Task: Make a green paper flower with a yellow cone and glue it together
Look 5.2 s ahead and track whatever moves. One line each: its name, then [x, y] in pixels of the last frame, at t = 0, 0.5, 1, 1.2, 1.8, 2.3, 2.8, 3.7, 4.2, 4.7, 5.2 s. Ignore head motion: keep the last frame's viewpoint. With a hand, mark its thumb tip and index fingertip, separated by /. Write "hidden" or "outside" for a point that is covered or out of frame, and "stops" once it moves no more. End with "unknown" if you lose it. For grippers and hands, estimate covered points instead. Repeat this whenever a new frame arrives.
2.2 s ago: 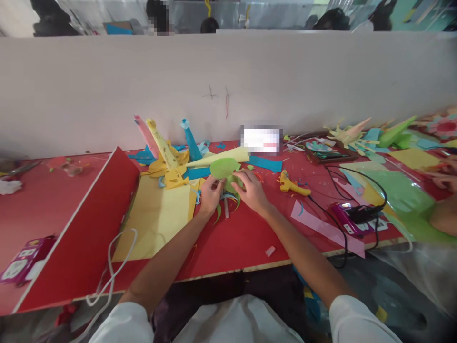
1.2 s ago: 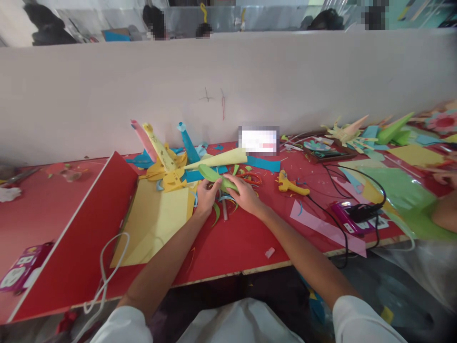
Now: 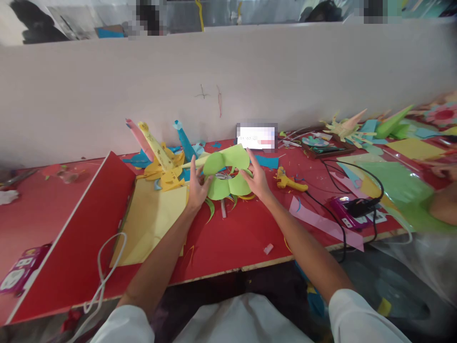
green paper flower cutout: [228, 172] [227, 173] [226, 172] [225, 172] [226, 172] [227, 172] [227, 170] [234, 173] [229, 181] [225, 183] [221, 187]
left hand: [215, 175]/[203, 157] [219, 182]/[215, 166] [217, 180]/[213, 163] [217, 179]/[211, 161] [213, 177]/[200, 153] [217, 180]/[216, 166] [212, 177]/[214, 162] [227, 184]/[226, 179] [223, 181]/[220, 181] [218, 178]/[214, 175] [218, 177]/[216, 177]
right hand: [238, 171]/[244, 150] [237, 175]/[233, 165] [239, 174]/[236, 160] [239, 174]/[236, 160] [238, 175]/[234, 161] [238, 174]/[235, 160] [238, 172]/[231, 164] [237, 171]/[240, 152] [236, 172]/[237, 173] [232, 177]/[232, 175] [227, 184]/[228, 186]

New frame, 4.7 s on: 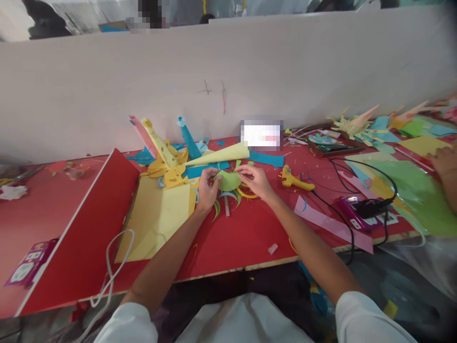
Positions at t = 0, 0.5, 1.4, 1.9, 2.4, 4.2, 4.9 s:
green paper flower cutout: [229, 181] [225, 184] [222, 181] [220, 180] [218, 152] stops
yellow and orange scissors: [243, 189] [243, 189] [243, 189] [240, 187] hidden hidden [234, 171]
left hand: [222, 175]/[217, 173] [221, 175]/[219, 175] [219, 174]/[215, 178] [218, 172]/[214, 177] [216, 140]/[205, 150] [216, 142]/[204, 150] [214, 143]/[203, 150]
right hand: [236, 174]/[236, 172] [231, 182]/[231, 184] [249, 184]/[247, 179] [248, 187]/[245, 174] unknown

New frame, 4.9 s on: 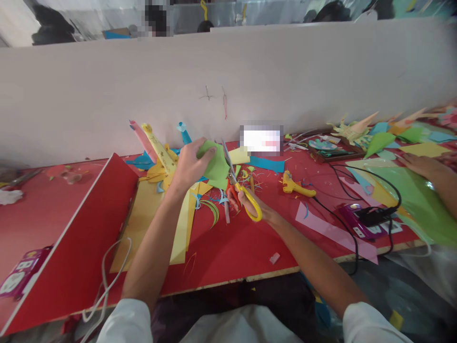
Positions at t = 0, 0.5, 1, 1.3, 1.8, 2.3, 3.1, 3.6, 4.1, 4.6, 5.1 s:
green paper flower cutout: [216, 160] [220, 160] [222, 160] [219, 154] [247, 168] [236, 182] [215, 156] [221, 159] [227, 159] [231, 161] [214, 157]
yellow and orange scissors: [237, 185] [239, 183] [239, 183] [245, 177] [272, 170] [254, 173] [237, 184] [240, 181] [243, 180] [246, 180] [236, 184]
left hand: [214, 149]/[204, 157] [216, 148]/[205, 157] [217, 149]/[205, 158] [213, 145]/[209, 152] [231, 174]/[241, 178] [240, 174]/[241, 169] [208, 142]/[203, 147] [217, 146]/[211, 149] [221, 150]/[215, 155] [224, 152]/[219, 157] [209, 146]/[207, 151]
right hand: [239, 190]/[232, 201] [240, 188]/[234, 203] [239, 189]/[236, 203] [244, 183]/[239, 196] [253, 171]/[252, 177] [236, 180]/[245, 193] [237, 192]/[233, 197] [239, 189]/[236, 198] unknown

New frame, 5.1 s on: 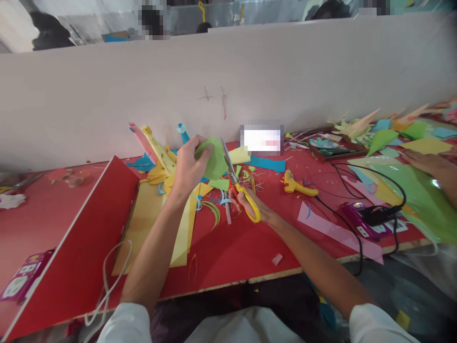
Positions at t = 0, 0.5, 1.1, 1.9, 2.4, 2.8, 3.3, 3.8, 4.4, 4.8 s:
green paper flower cutout: [214, 158] [212, 159] [215, 158] [224, 158] [224, 158] [231, 176] [233, 182] [223, 185] [224, 184] [229, 188]
yellow and orange scissors: [237, 185] [234, 186] [235, 186] [239, 186] [243, 187] [242, 193] stops
left hand: [208, 147]/[207, 152] [206, 146]/[204, 152] [207, 146]/[203, 154] [214, 148]/[207, 158] [218, 145]/[208, 156] [227, 164]/[218, 174] [232, 188]/[229, 192] [230, 188]/[224, 188] [231, 192]/[224, 198] [225, 186]/[220, 199]
right hand: [240, 192]/[232, 201] [239, 196]/[234, 202] [238, 195]/[234, 205] [239, 194]/[237, 205] [231, 186]/[243, 187] [239, 183]/[240, 178] [239, 177]/[241, 183] [224, 198]/[223, 177] [232, 193]/[225, 175] [228, 191]/[225, 178]

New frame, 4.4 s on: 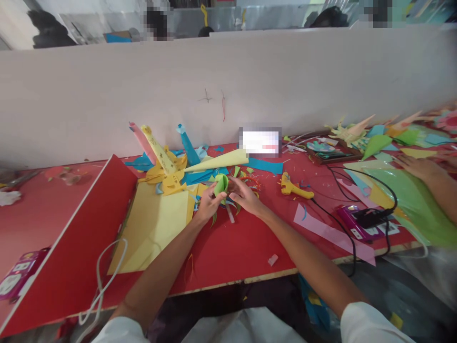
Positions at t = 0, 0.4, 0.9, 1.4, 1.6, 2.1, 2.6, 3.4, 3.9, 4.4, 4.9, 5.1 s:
green paper flower cutout: [221, 185] [226, 189] [233, 182] [231, 181] [219, 176] [231, 176] stops
left hand: [228, 192]/[221, 199] [223, 187]/[218, 199] [219, 184]/[212, 181] [214, 181]/[209, 185] [207, 180]/[205, 185] [234, 198]/[234, 200] [218, 185]/[215, 181] [220, 188]/[213, 167] [220, 189]/[213, 167] [216, 182]/[208, 163] [221, 187]/[216, 172] [221, 188]/[215, 170]
right hand: [229, 194]/[223, 176] [226, 192]/[223, 179] [244, 174]/[251, 180] [251, 170]/[253, 170] [250, 171]/[244, 175] [236, 179]/[236, 168] [245, 173]/[243, 163] [245, 182]/[241, 163] [245, 183]/[241, 163] [241, 183]/[236, 166] [245, 183]/[240, 166] [246, 182]/[242, 164]

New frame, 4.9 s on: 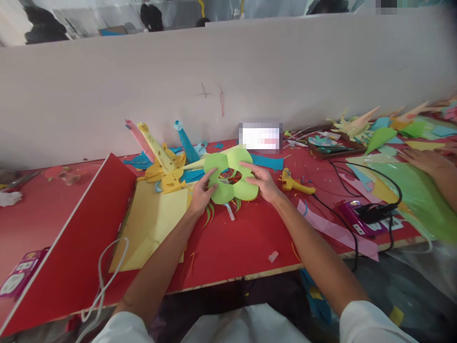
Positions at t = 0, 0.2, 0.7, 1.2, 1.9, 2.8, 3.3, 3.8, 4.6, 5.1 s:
green paper flower cutout: [231, 175] [231, 175] [231, 174] [230, 172] [231, 183] [233, 178] [232, 179] [231, 181] [226, 187] [221, 188]
left hand: [220, 184]/[215, 168] [220, 185]/[214, 166] [219, 183]/[210, 162] [212, 180]/[219, 170] [228, 188]/[225, 176] [216, 181]/[216, 177] [213, 178]/[208, 179] [208, 176]/[205, 182] [224, 185]/[225, 177] [221, 181]/[212, 183]
right hand: [244, 179]/[239, 162] [246, 178]/[241, 160] [245, 177]/[241, 160] [241, 175]/[239, 159] [235, 177]/[241, 157] [240, 174]/[248, 153] [242, 171]/[242, 167] [240, 173]/[241, 171] [233, 179]/[230, 182] [233, 178]/[228, 187]

